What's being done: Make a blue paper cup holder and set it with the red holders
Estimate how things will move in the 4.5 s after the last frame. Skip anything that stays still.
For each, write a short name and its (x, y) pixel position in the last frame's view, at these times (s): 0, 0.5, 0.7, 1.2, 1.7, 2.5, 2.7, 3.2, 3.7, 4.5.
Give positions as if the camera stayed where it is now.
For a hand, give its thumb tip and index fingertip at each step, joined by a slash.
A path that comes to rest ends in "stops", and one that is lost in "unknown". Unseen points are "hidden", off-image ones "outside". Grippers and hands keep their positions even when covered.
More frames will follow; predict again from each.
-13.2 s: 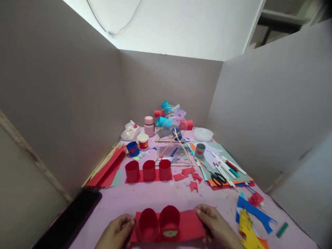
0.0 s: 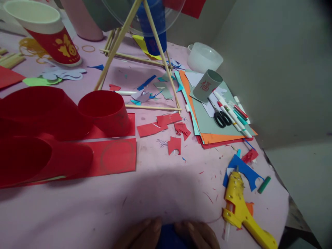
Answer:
blue paper circle: hidden hidden hidden hidden (167, 240) (172, 237) (171, 240) (171, 242) (171, 234) (161, 240)

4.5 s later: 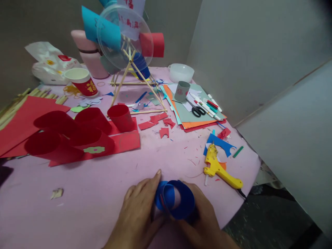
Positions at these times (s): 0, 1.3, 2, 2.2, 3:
blue paper tube with red heart: (177, 199) (169, 203) (169, 201) (180, 197) (191, 186)
left hand: (161, 207)/(160, 175) (160, 210)/(159, 180) (162, 210)/(159, 180) (159, 210)/(150, 180) (157, 198)/(160, 171)
right hand: (175, 212)/(179, 186) (170, 216)/(173, 184) (165, 215)/(169, 185) (174, 207)/(179, 182) (182, 197)/(187, 177)

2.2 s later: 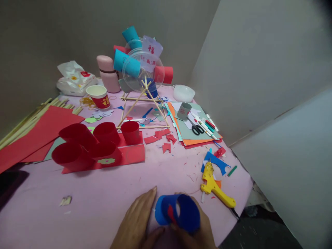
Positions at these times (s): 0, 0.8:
blue paper tube with red heart: (180, 212) (191, 202)
left hand: (161, 223)/(155, 192) (158, 212)/(163, 184)
right hand: (175, 221)/(180, 197) (182, 212)/(187, 192)

